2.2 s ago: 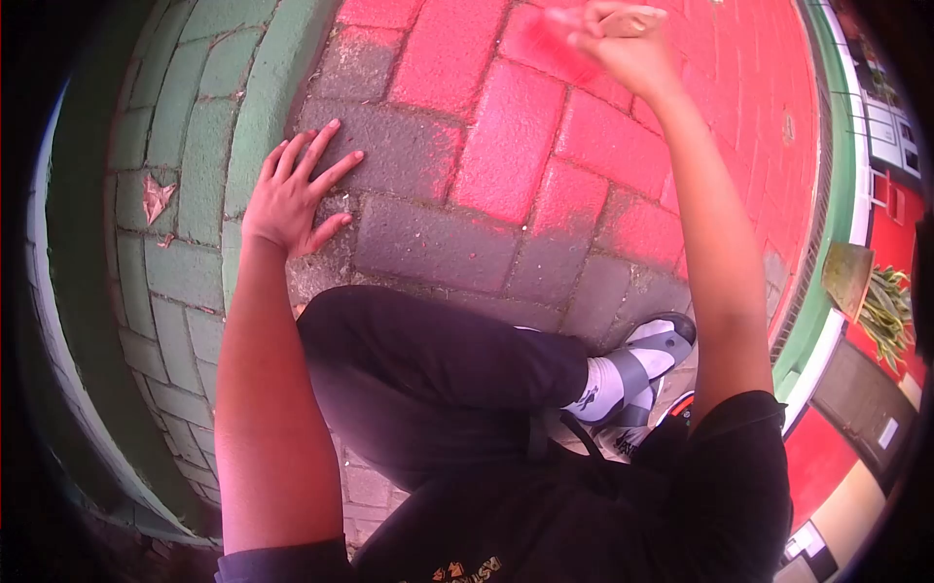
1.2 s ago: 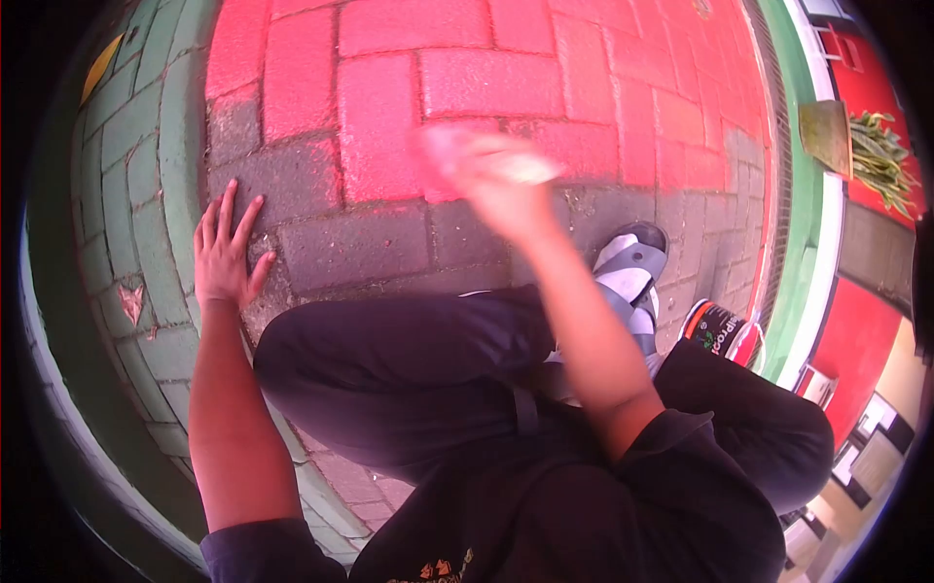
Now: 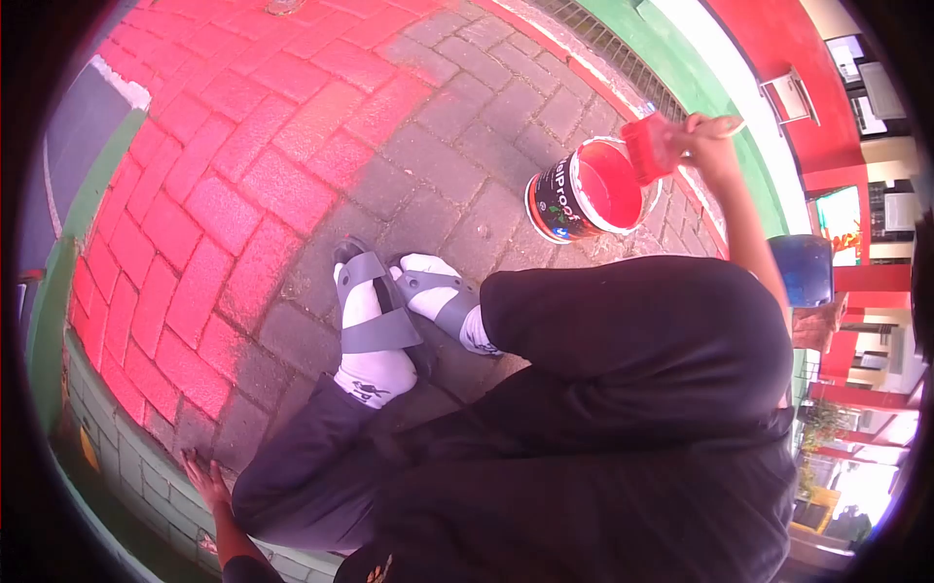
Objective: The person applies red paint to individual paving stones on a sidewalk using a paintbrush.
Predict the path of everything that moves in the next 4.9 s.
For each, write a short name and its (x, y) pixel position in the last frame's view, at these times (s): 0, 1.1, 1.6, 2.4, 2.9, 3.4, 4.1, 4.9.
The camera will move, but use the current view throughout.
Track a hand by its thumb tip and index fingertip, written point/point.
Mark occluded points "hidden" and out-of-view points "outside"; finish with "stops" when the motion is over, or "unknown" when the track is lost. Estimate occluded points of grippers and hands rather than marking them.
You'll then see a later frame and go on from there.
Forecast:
wide paintbrush with pale wooden handle: (674, 141) (644, 197) (696, 133) (231, 261) (300, 168) (240, 261) (262, 217) (235, 271)
left hand: (213, 460)/(187, 445) (191, 451)/(192, 453) (191, 478)/(195, 483) (185, 458)/(173, 455) (183, 453)/(172, 450) stops
right hand: (671, 139)/(691, 133) (640, 192)/(644, 187) (698, 147)/(710, 125) (230, 256)/(233, 237) (286, 163)/(296, 173) (239, 264)/(241, 260) (255, 226)/(255, 224) (235, 268)/(229, 268)

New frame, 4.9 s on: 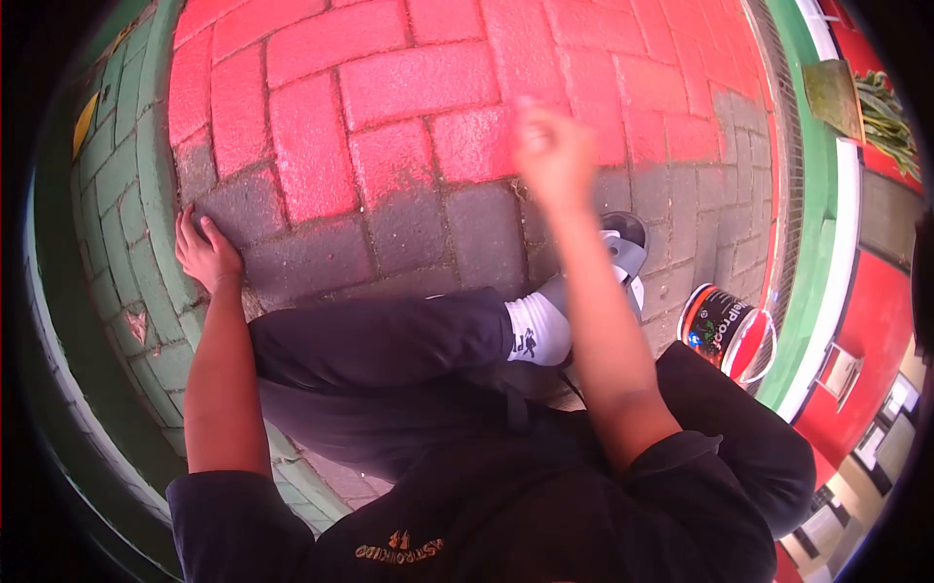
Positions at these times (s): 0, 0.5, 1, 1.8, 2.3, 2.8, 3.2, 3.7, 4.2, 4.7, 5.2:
wide paintbrush with pale wooden handle: (528, 128) (620, 110) (616, 143) (604, 113) (569, 105) (446, 129) (475, 160) (673, 147) (716, 153) (685, 158) (683, 124)
right hand: (533, 127)/(524, 118) (617, 106)/(611, 123) (607, 128)/(612, 141) (599, 100)/(592, 113) (568, 112)/(547, 101) (449, 138)/(435, 133) (467, 155)/(468, 154) (664, 131)/(662, 143) (707, 144)/(712, 147) (689, 149)/(693, 154) (683, 118)/(695, 127)

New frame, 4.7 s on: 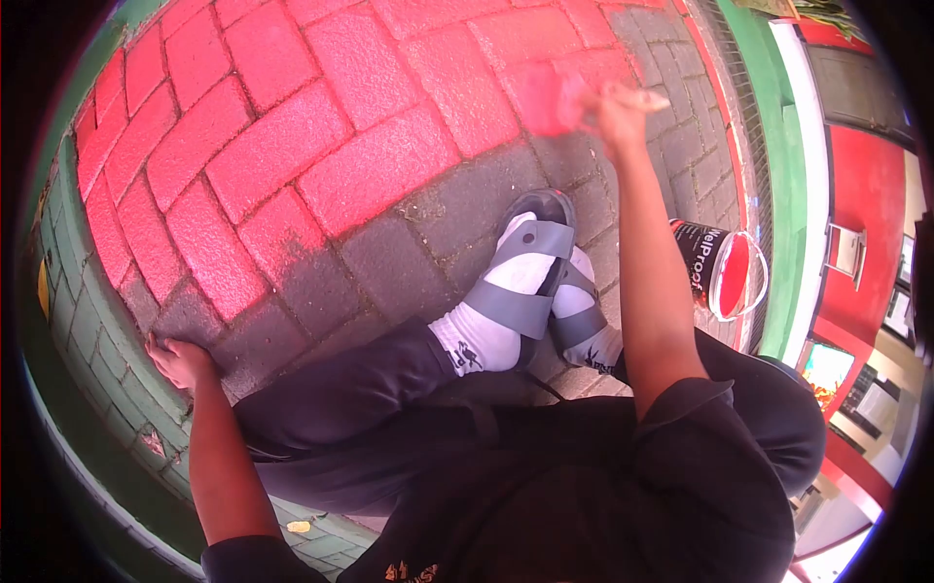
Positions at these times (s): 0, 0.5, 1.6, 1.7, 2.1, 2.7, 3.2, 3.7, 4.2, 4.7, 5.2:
wide paintbrush with pale wooden handle: (587, 101) (562, 66) (469, 101) (486, 94) (626, 63) (655, 75) (715, 125) (749, 278) (750, 284) (757, 300) (808, 249)
left hand: (163, 340)/(148, 333) (164, 340)/(149, 334) (165, 340)/(148, 334) (165, 342)/(149, 335) (164, 340)/(148, 334) (161, 342)/(147, 334) (157, 334)/(145, 331) (164, 332)/(156, 323) (148, 337)/(148, 339) (142, 340)/(145, 345) (137, 390)/(126, 381)
right hand: (588, 89)/(594, 93) (558, 60)/(577, 65) (474, 103)/(489, 108) (476, 101)/(495, 108) (624, 59)/(640, 59) (644, 69)/(660, 74) (714, 126)/(731, 125) (745, 274)/(755, 274) (746, 277)/(758, 282) (757, 295)/(765, 298) (810, 266)/(809, 245)

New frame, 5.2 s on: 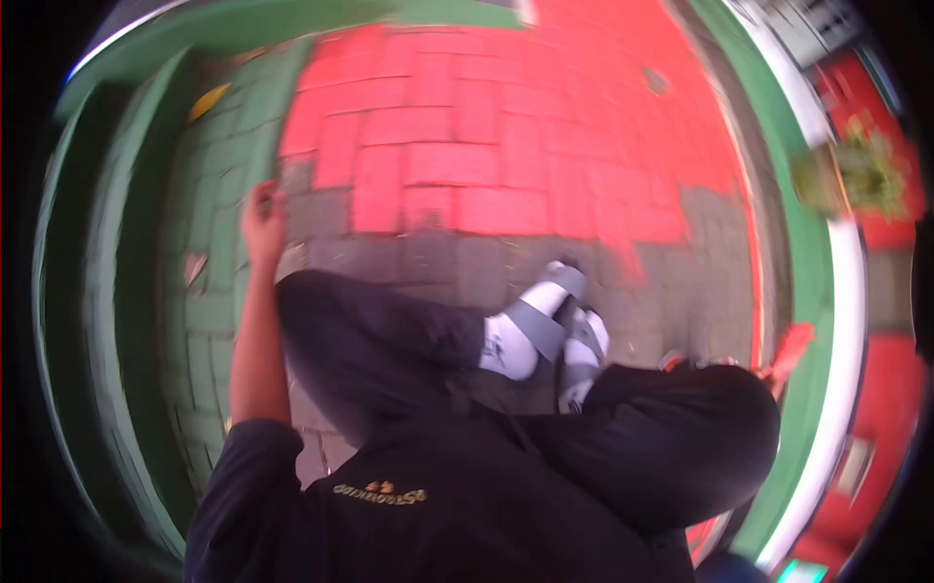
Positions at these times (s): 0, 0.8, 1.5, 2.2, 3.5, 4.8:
wide paintbrush with pale wooden handle: (784, 364) (338, 114) (268, 178) (268, 175) (273, 139) (279, 223)
left hand: (280, 194)/(275, 186) (254, 275)/(240, 253) stops
right hand: (784, 377)/(786, 363) (339, 103)/(349, 91) (268, 181)/(274, 178) (269, 178)/(270, 169) (277, 145)/(277, 143) (285, 218)/(283, 219)

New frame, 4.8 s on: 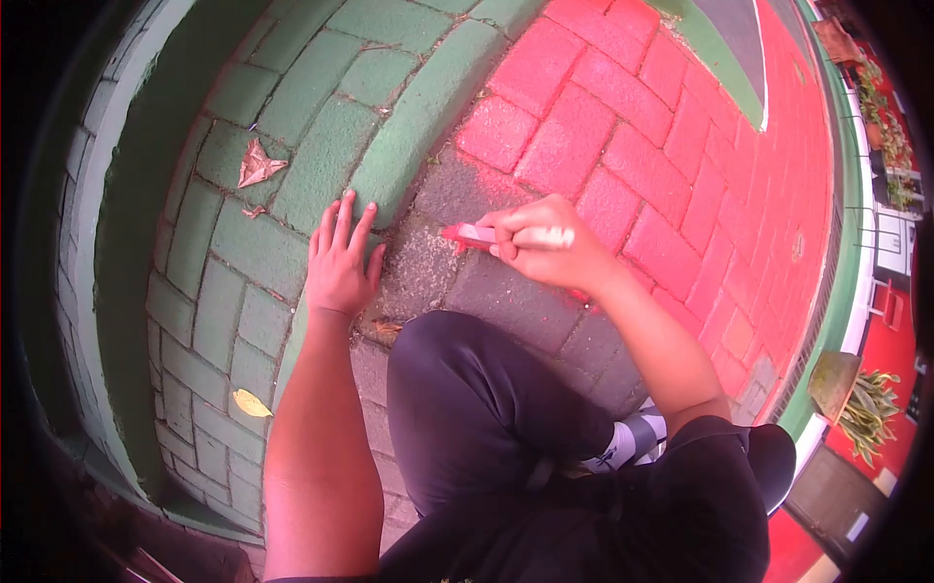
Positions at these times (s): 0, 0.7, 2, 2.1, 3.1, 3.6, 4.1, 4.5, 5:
wide paintbrush with pale wooden handle: (493, 236) (561, 223) (495, 208) (471, 208) (570, 241) (489, 201) (456, 173) (546, 233) (599, 252)
right hand: (507, 236)/(507, 239) (553, 201)/(555, 219) (494, 250)/(503, 250) (474, 236)/(478, 234) (558, 227)/(561, 232) (493, 190)/(493, 203) (454, 173)/(462, 185) (535, 222)/(535, 216) (590, 237)/(588, 241)

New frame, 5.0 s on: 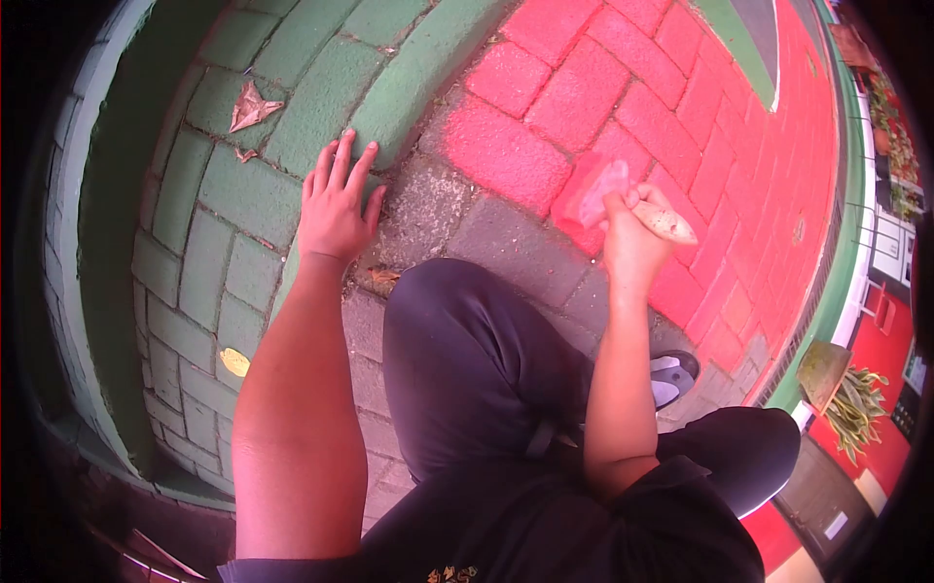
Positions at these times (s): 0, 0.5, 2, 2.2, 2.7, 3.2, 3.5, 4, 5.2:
wide paintbrush with pale wooden handle: (616, 201) (535, 234) (537, 97) outside (489, 125) (515, 142) (500, 140) (554, 174) (663, 216)
right hand: (606, 185)/(605, 188) (542, 236)/(553, 245) (524, 95)/(533, 107) (573, 0)/(577, 3) (473, 128)/(481, 140) (509, 129)/(517, 141) (489, 119)/(499, 135) (555, 164)/(555, 172) (663, 206)/(672, 218)

